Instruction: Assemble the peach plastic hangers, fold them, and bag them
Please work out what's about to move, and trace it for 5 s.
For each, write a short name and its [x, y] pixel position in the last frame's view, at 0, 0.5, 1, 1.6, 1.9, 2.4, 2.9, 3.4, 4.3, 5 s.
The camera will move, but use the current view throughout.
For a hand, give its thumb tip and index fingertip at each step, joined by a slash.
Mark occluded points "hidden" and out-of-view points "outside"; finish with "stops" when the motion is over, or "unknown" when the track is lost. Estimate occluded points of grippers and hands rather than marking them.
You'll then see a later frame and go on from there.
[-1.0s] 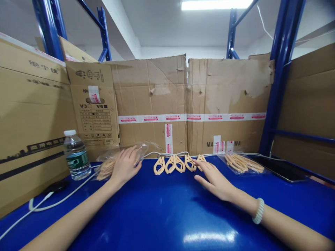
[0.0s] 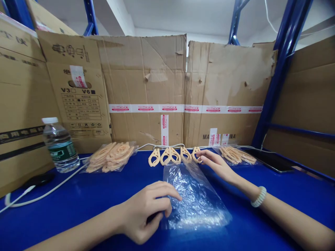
clear plastic bag: [193, 195] [193, 202] [188, 200] [188, 199] [188, 199] [188, 198] [190, 200] [190, 203] [189, 211] [187, 207]
peach folding hanger: [197, 155] [197, 155] [197, 155] [197, 155] [197, 155] [197, 155] [197, 155] [198, 156] outside [172, 191]
left hand: [160, 213]/[170, 222] [177, 211]/[175, 195] [177, 203]/[177, 205] [177, 205]/[178, 209] [176, 202]/[178, 207] [177, 205]/[181, 208] [177, 205]/[182, 211] [177, 211]/[186, 213] stops
right hand: [201, 157]/[197, 155] [188, 187]/[182, 177] [189, 212]/[186, 193] [183, 204]/[184, 209] [182, 215]/[180, 209] [183, 202]/[181, 208] [196, 157]/[192, 158] [208, 157]/[194, 153] outside [182, 228]/[172, 215]

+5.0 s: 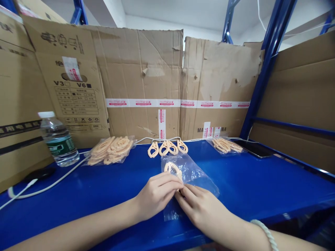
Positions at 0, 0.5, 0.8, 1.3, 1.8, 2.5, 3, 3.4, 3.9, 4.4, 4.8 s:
peach folding hanger: [173, 172] [167, 168] stops
peach folding hanger: [182, 146] [182, 146] [182, 146] [182, 146] [182, 146] [187, 149] [208, 150] [200, 161] [189, 175] [187, 169] [188, 170]
right hand: [181, 202]/[173, 193] [171, 231]/[167, 190] [173, 242]/[167, 190] [176, 238]/[168, 187] [199, 176]/[187, 180] [188, 149]/[186, 146] [224, 149]/[215, 145] unknown

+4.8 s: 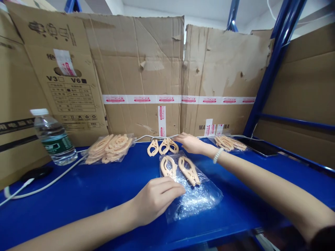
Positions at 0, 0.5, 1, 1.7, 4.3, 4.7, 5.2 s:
clear plastic bag: [188, 187] [189, 186] [188, 186] [185, 182] [183, 182] stops
peach folding hanger: [164, 146] [164, 147] [165, 145] [206, 204] [186, 169] stops
peach folding hanger: [173, 146] [173, 146] [173, 146] [173, 146] [197, 201] [181, 177] [184, 168]
left hand: [177, 194]/[187, 194] [177, 192]/[186, 192] [176, 192]/[185, 192] [172, 185]/[178, 187] [173, 180]/[177, 180] stops
right hand: [182, 144]/[173, 141] [169, 144]/[161, 140] [171, 142]/[171, 140] [248, 237]/[226, 234] [232, 219]/[212, 213] [183, 196]/[175, 184] [178, 202]/[170, 190]

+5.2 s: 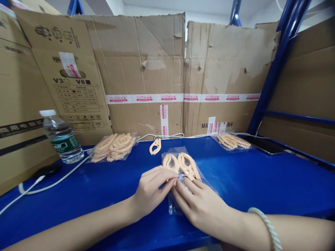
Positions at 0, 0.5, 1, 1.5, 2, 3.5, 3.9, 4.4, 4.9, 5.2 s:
clear plastic bag: [183, 178] [188, 184] [187, 182] [187, 183] [187, 179] [190, 184] [191, 186] [189, 184] [186, 183] [185, 177]
peach folding hanger: [155, 146] [155, 146] [152, 145] [173, 127] [198, 193] [189, 167] stops
left hand: [174, 177]/[179, 178] [174, 179]/[179, 180] [173, 178]/[179, 179] [174, 175]/[178, 178] [174, 174]/[179, 176] [179, 184]/[183, 186] [179, 187]/[185, 189] [177, 185]/[182, 188] [173, 229]/[182, 191] [175, 197]/[182, 189]
right hand: [181, 198]/[172, 187] [164, 143]/[167, 145] [157, 148]/[156, 145] [184, 128]/[180, 127] [230, 226]/[208, 215] [186, 154]/[178, 149] [185, 148]/[179, 152] [211, 176]/[193, 156] [208, 189]/[206, 189] [205, 173]/[205, 180]

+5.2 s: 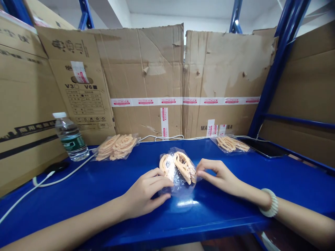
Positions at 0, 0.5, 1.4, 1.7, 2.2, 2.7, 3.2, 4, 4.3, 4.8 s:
clear plastic bag: [178, 176] [178, 167] stops
left hand: [169, 194]/[175, 187] [166, 169]/[164, 175] [163, 180]/[167, 184] [166, 173]/[171, 177] [166, 164]/[163, 171] [164, 164]/[162, 173] [164, 164]/[162, 172] [166, 167]/[163, 170] [169, 176]/[174, 179] [168, 167]/[170, 172]
right hand: [197, 172]/[198, 180] [193, 163]/[196, 171] [181, 197]/[171, 172] [183, 191]/[176, 187] [183, 164]/[188, 170] [194, 173]/[196, 179] [190, 166]/[193, 170] stops

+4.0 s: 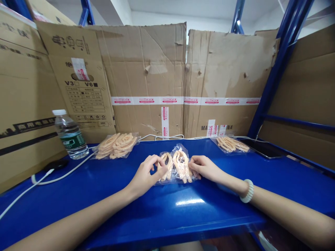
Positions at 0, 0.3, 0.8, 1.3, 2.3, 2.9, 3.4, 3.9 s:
clear plastic bag: [176, 165] [177, 165] [177, 165] [174, 164] [171, 166] [170, 166] [170, 163] [184, 152]
peach folding hanger: [166, 165] [166, 163] [165, 161] [163, 163] [161, 165] [160, 166] [160, 164] [175, 154]
peach folding hanger: [181, 165] [181, 165] [181, 165] [178, 164] [177, 164] [176, 165] [177, 162] [191, 151]
left hand: [168, 167]/[164, 169] [171, 175]/[175, 178] [169, 166]/[171, 171] [164, 166]/[161, 171] [160, 170]/[156, 161] [159, 170]/[159, 158] [155, 170]/[155, 155] [172, 161]/[170, 147]
right hand: [188, 165]/[193, 169] [188, 166]/[193, 169] [189, 166]/[194, 168] [187, 170]/[187, 165] [187, 173]/[187, 167] [187, 172]/[190, 173] [182, 165]/[190, 165] [198, 153]/[206, 152]

